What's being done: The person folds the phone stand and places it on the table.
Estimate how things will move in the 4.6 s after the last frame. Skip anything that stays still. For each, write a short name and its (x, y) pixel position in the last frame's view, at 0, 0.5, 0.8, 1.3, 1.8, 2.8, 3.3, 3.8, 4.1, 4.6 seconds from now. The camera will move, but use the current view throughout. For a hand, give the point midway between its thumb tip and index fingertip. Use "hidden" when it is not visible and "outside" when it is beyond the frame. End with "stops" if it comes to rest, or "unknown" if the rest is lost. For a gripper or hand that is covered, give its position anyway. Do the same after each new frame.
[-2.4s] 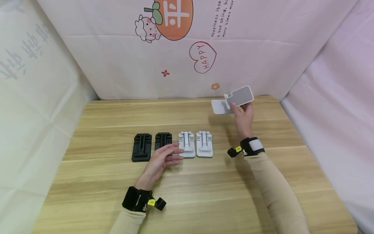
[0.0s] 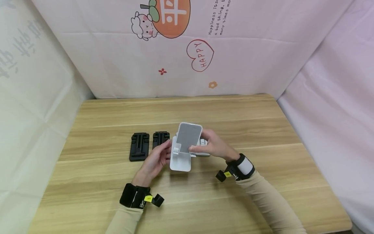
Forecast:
white folding phone stand: (185, 146) (186, 150) (186, 149) (186, 149) (187, 150) (187, 152) stops
left hand: (177, 142) (180, 147) (181, 148) (182, 148) (183, 149) (184, 149) stops

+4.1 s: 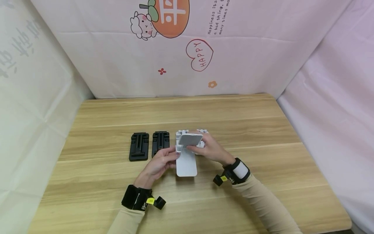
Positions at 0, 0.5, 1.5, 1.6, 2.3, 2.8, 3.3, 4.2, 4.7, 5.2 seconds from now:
left hand: (185, 151) (185, 151) (184, 149) (184, 149) (183, 150) (181, 147) (181, 147) (179, 147) stops
right hand: (189, 142) (190, 141) (197, 138) (198, 139) (199, 141) (194, 150) (192, 155) (191, 159) (188, 163) (189, 162)

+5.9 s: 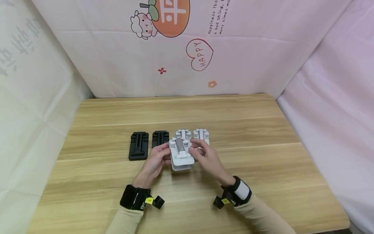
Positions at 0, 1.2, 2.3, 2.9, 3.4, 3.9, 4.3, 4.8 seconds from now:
white folding phone stand: (181, 153) (181, 153) (181, 154) (181, 155) (182, 155) (188, 152) (198, 146) (212, 140)
right hand: (193, 145) (192, 147) (192, 148) (191, 150) (191, 150) (197, 147) (207, 143) (222, 136)

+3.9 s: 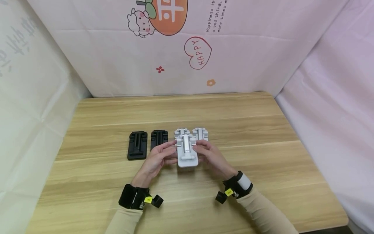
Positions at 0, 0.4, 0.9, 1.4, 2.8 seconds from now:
white folding phone stand: (187, 151) (197, 145) (211, 139) (219, 138) (220, 140)
right hand: (196, 146) (206, 142) (221, 135) (228, 135) (229, 136)

